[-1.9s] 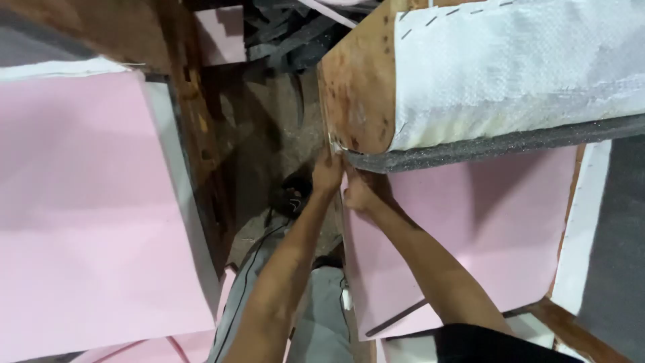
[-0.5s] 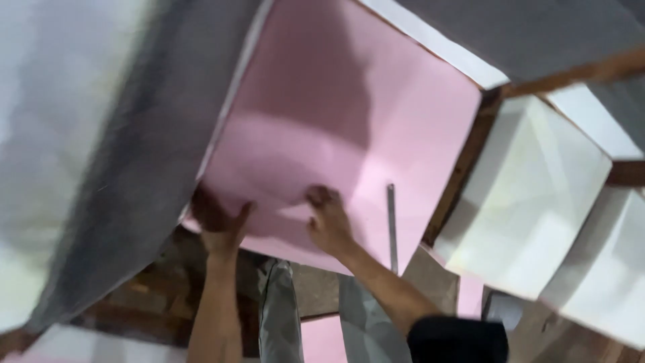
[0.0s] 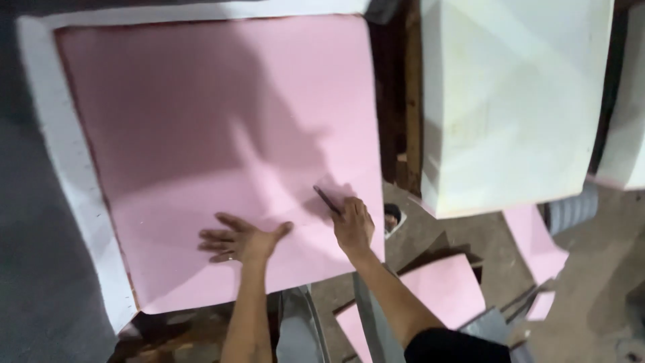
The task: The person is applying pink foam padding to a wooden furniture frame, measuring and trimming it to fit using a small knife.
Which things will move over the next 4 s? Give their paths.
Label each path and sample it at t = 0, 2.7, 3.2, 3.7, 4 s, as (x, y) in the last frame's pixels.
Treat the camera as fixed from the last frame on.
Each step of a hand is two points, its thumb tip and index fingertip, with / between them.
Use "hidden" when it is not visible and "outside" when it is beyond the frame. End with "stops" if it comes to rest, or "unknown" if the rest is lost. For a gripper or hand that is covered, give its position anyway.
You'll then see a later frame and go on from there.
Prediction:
long thin metal knife: (341, 213) outside outside outside outside
right hand: (330, 212)/(347, 201) outside outside outside outside

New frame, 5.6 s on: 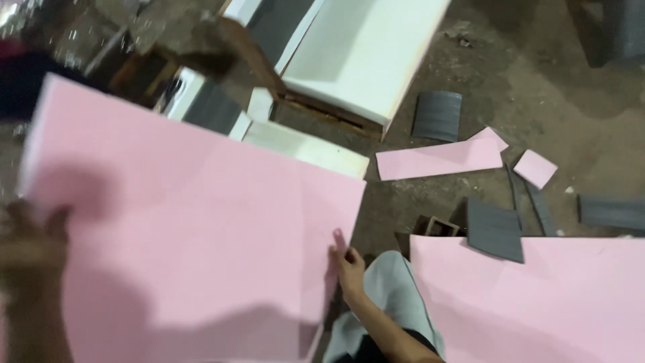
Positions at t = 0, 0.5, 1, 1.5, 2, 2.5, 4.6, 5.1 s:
long thin metal knife: (348, 260) (354, 199) (350, 194) (351, 198) (350, 195) (363, 179) (310, 275) hidden
pink foam sheet: (192, 242) (257, 159) (283, 148) (284, 150) (281, 150) (282, 148) (277, 168) (279, 143)
right hand: (333, 245)/(336, 253) (348, 191)/(356, 186) (346, 187)/(360, 184) (347, 188)/(360, 184) (347, 190)/(358, 187) (360, 178)/(370, 170) (320, 258)/(318, 264) (369, 269)/(372, 274)

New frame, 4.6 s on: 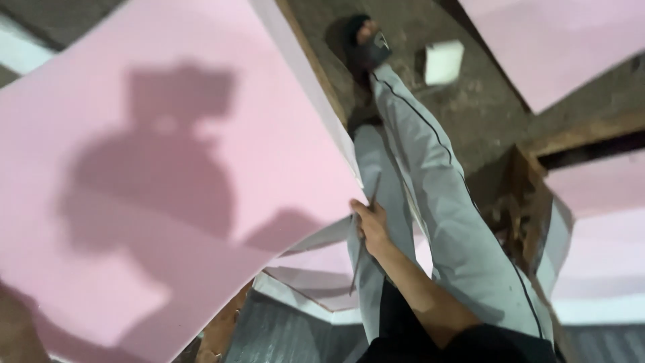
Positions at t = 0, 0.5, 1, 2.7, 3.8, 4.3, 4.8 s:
long thin metal knife: (363, 237) hidden hidden (365, 212) (220, 212) (174, 231) (294, 189)
pink foam sheet: (166, 182) (83, 283) (174, 222) hidden hidden outside outside
right hand: (352, 202)/(357, 203) (448, 224)/(456, 221) unknown

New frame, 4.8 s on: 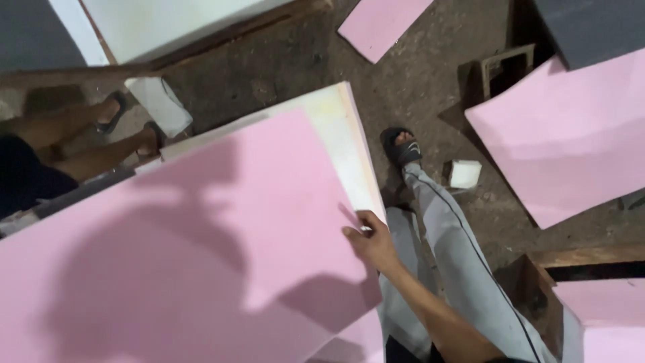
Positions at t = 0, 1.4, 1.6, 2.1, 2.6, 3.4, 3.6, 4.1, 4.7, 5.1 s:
long thin metal knife: (367, 232) (388, 204) (389, 202) (377, 193) (377, 194) (403, 271) (403, 277) (400, 261) (399, 259) (403, 268)
pink foam sheet: (192, 257) (263, 192) (268, 200) (272, 204) (299, 170) (330, 157) (331, 162) (327, 163) (309, 163) (300, 166)
right hand: (342, 230)/(348, 223) (365, 186)/(374, 172) (363, 185)/(375, 167) (363, 186)/(376, 167) (362, 183)/(376, 171) (386, 263)/(389, 270) (386, 265)/(392, 266) (388, 251)/(390, 259) (388, 248)/(400, 248) (391, 249)/(395, 243)

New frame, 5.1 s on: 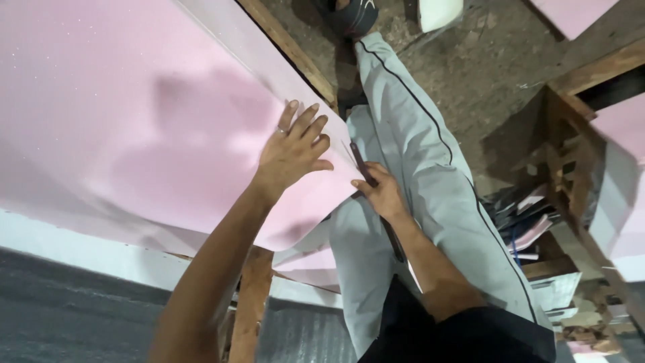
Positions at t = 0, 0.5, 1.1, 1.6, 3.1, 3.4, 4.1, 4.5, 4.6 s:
long thin metal knife: (377, 200) (378, 176) (413, 142) (170, 87) (196, 121) stops
pink foam sheet: (151, 131) (157, 140) (164, 156) (191, 148) (187, 266) (192, 252) (238, 271) stops
left hand: (331, 169)/(322, 138) (351, 185)/(351, 151) (353, 190)/(352, 145) (361, 168)/(352, 143) (312, 210)/(320, 206) (311, 213)/(320, 215) (318, 224)/(331, 215) (328, 208)/(334, 206) (330, 209)/(336, 202)
right hand: (353, 182)/(358, 169) (356, 178)/(365, 166) (393, 144)/(391, 137) (138, 104)/(95, 58) (151, 269)/(141, 270) unknown

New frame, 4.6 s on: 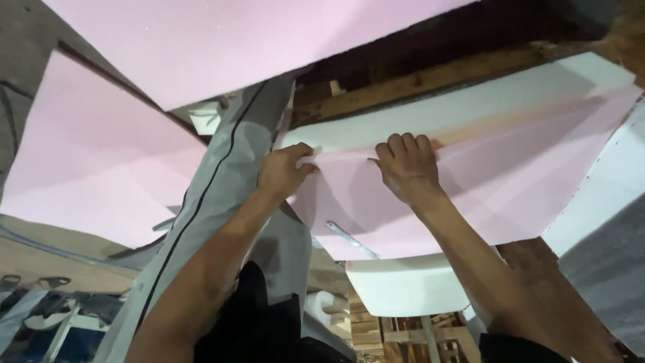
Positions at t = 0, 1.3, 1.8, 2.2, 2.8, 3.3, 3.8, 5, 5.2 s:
pink foam sheet: (459, 187) (456, 192) (457, 194) (462, 182) (478, 192) (487, 188) (497, 189) (531, 213) (519, 211)
left hand: (314, 166)/(310, 148) (380, 170)/(377, 134) (391, 176)/(392, 137) (398, 158)/(399, 129) (451, 148)/(450, 114) (492, 140)/(486, 110) (519, 139)/(512, 94) (598, 102)/(618, 74) (582, 88)/(593, 70)
right hand: (375, 160)/(385, 154) (426, 167)/(458, 149) (454, 166)/(487, 166) (454, 142)/(487, 142) (517, 162)/(550, 141) (530, 121)/(575, 120) (592, 140)/(608, 138) (627, 116)/outside (621, 106)/outside

